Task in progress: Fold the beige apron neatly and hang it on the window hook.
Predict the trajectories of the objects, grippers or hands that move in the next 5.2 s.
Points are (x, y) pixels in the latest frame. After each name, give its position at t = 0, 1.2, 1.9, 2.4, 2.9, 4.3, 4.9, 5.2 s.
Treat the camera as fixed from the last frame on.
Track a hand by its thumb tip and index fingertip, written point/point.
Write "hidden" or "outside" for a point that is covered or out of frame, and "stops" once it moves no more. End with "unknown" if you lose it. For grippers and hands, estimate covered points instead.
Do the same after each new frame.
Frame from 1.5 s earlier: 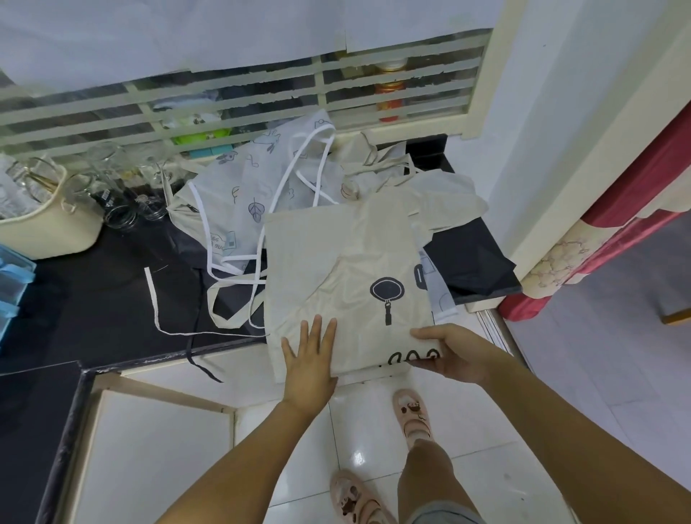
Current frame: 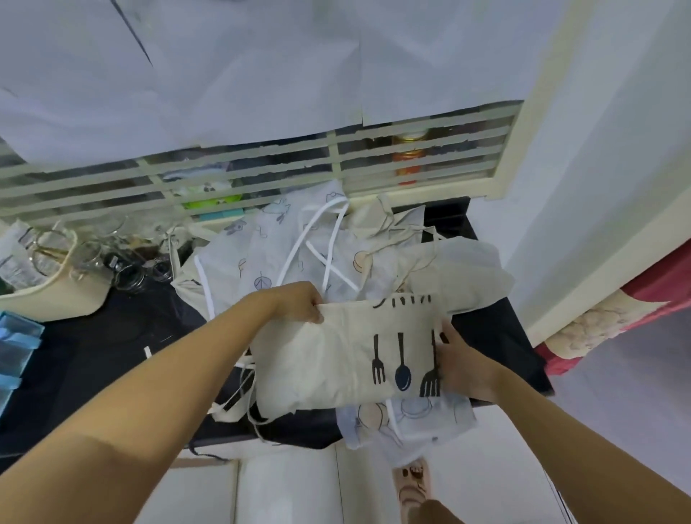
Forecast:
beige apron with black utensil print: (348, 352) (347, 351) (353, 355) (363, 342) (400, 355) (392, 366) (404, 354) (405, 357)
left hand: (319, 318)/(311, 321) (264, 359)/(268, 376) (347, 404)/(334, 352) (342, 391)/(319, 368) (291, 391)/(286, 371) (357, 360)/(359, 364) (354, 364)/(350, 344) (342, 381)/(340, 359)
right hand: (433, 311)/(404, 351) (426, 352)/(425, 372) (429, 353)/(440, 357) (419, 321)/(420, 319) (452, 332)/(468, 314) (409, 292)/(397, 300) (367, 329)/(357, 324) (354, 349)/(348, 351)

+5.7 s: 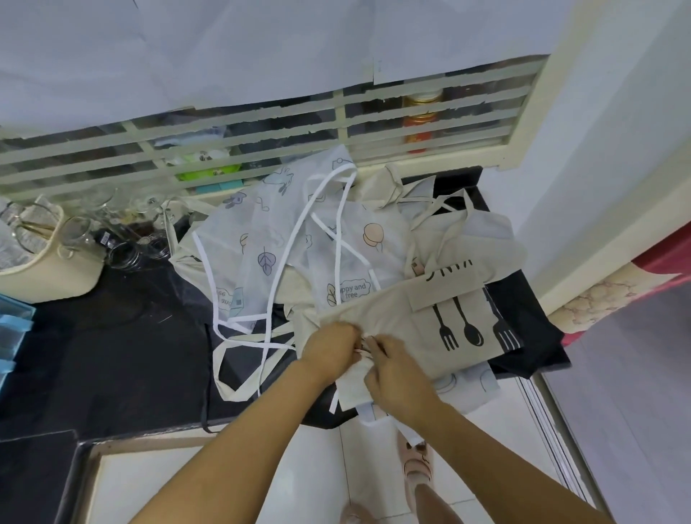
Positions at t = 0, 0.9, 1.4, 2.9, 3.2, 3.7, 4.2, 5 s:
beige apron with black utensil print: (417, 333) (419, 326) (475, 334) (494, 353) (484, 333) (497, 340) (474, 338) (472, 333)
left hand: (361, 349)/(357, 342) (334, 317)/(352, 318) (419, 332)/(439, 303) (464, 365)/(492, 341) (456, 376)/(476, 337) (450, 336)/(484, 318) (394, 358)/(459, 311) (447, 382)/(468, 340)
right hand: (369, 366)/(368, 340) (396, 384)/(375, 339) (484, 355)/(475, 338) (525, 368)/(521, 379) (513, 354)/(509, 348) (531, 362)/(549, 330) (507, 326)/(516, 311) (501, 319)/(513, 318)

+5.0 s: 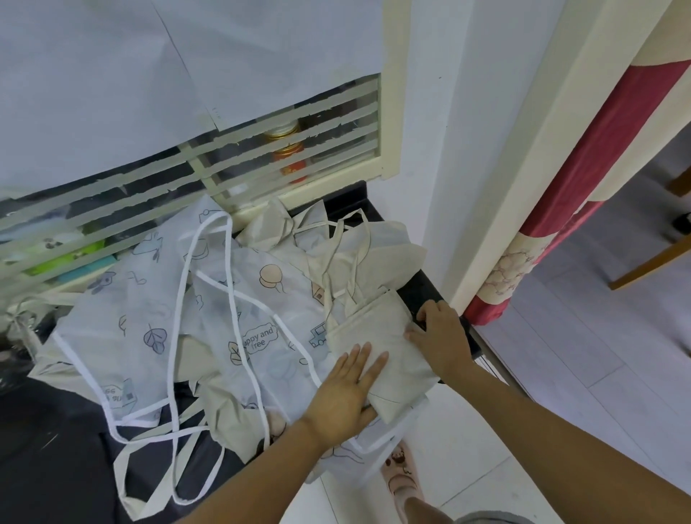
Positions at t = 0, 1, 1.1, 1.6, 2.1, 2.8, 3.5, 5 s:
beige apron with black utensil print: (387, 350) (374, 328) (374, 329) (368, 333) (370, 330) (269, 291) (191, 314) (193, 258)
left hand: (374, 409)/(384, 358) (363, 339)/(355, 356) (352, 330)/(347, 353) (343, 331)/(325, 337) (368, 333)/(361, 327) (279, 291)/(291, 287) (200, 309)/(221, 307) (166, 220)/(210, 223)
right hand: (410, 327)/(419, 323) (395, 313)/(392, 307) (392, 304)/(393, 304) (375, 299)/(395, 310) (375, 298)/(394, 300) (286, 292)/(293, 304) (202, 331)/(166, 301) (170, 240)/(225, 228)

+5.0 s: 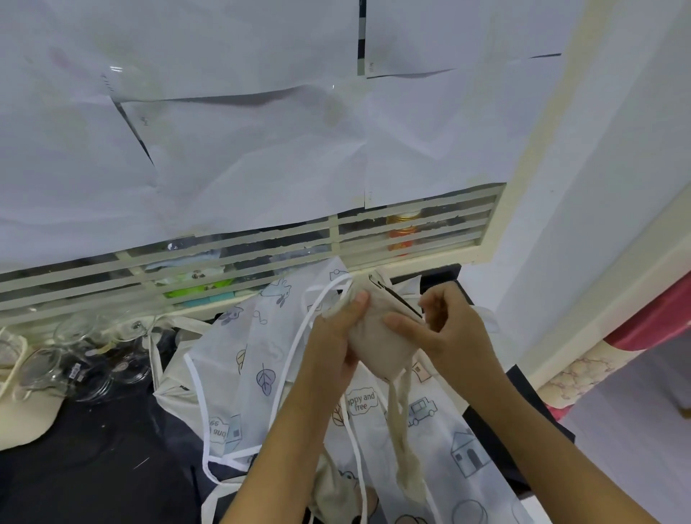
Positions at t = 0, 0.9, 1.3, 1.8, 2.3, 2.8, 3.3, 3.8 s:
beige apron with black utensil print: (380, 330) (360, 311) (338, 296) (382, 344) (356, 309) (345, 288) (370, 276) (391, 309)
left hand: (368, 293)/(381, 296) (377, 274)/(379, 284) (341, 263)/(336, 272) (370, 294)/(384, 326) (351, 298)/(349, 289) (332, 289)/(331, 282) (373, 263)/(348, 258) (410, 309)/(388, 287)
right hand: (388, 317)/(411, 308) (380, 296)/(390, 328) (352, 349)/(381, 368) (382, 308)/(395, 309) (388, 285)/(407, 291) (386, 297)/(388, 314) (371, 333)/(371, 339) (369, 295)/(403, 282)

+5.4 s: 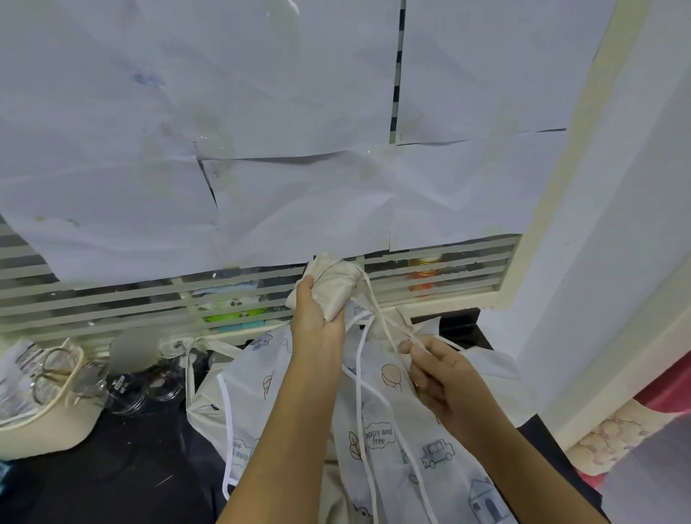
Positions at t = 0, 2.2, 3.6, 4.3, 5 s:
beige apron with black utensil print: (329, 285) (392, 288) (399, 321) (399, 338) (318, 327)
left hand: (312, 278)/(318, 275) (379, 266)/(367, 265) (401, 298)/(387, 293) (401, 335)/(398, 326) (321, 335)/(301, 303)
right hand: (414, 349)/(399, 351) (370, 336)/(368, 320) (386, 299)/(371, 301) (403, 270)/(395, 288) (333, 243)/(314, 252)

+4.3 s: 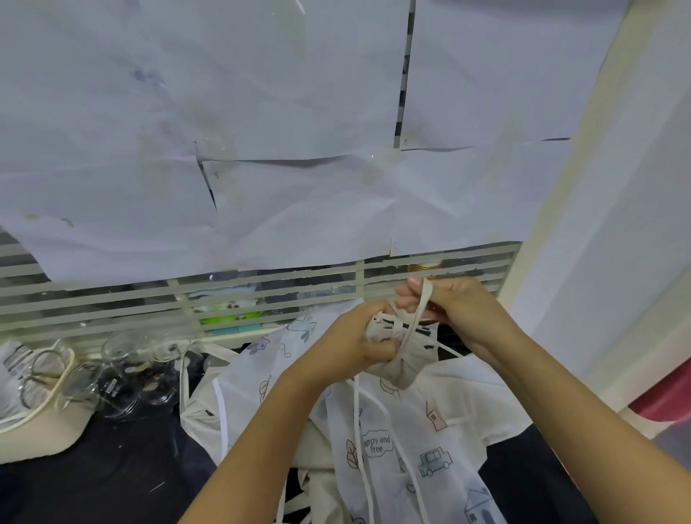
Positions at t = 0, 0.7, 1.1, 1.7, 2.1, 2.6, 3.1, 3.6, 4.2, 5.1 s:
beige apron with black utensil print: (402, 348) (320, 337) (242, 435) (280, 402) (291, 332) (344, 277) (321, 187) (346, 156) (346, 166) (404, 229)
left hand: (403, 345)/(401, 335) (323, 345)/(303, 311) (247, 426)/(281, 382) (283, 391)/(306, 369) (304, 330)/(331, 298) (357, 285)/(366, 271) (348, 175)/(335, 164) (371, 159)/(361, 155) (351, 179)/(364, 149) (394, 204)/(410, 193)
right hand: (406, 279)/(398, 296) (337, 251)/(318, 261) (255, 383)/(218, 385) (291, 336)/(261, 346) (331, 285)/(316, 269) (295, 171)/(304, 176) (317, 75)/(338, 132) (316, 42)/(307, 48) (308, 70)/(343, 60) (375, 130)/(401, 110)

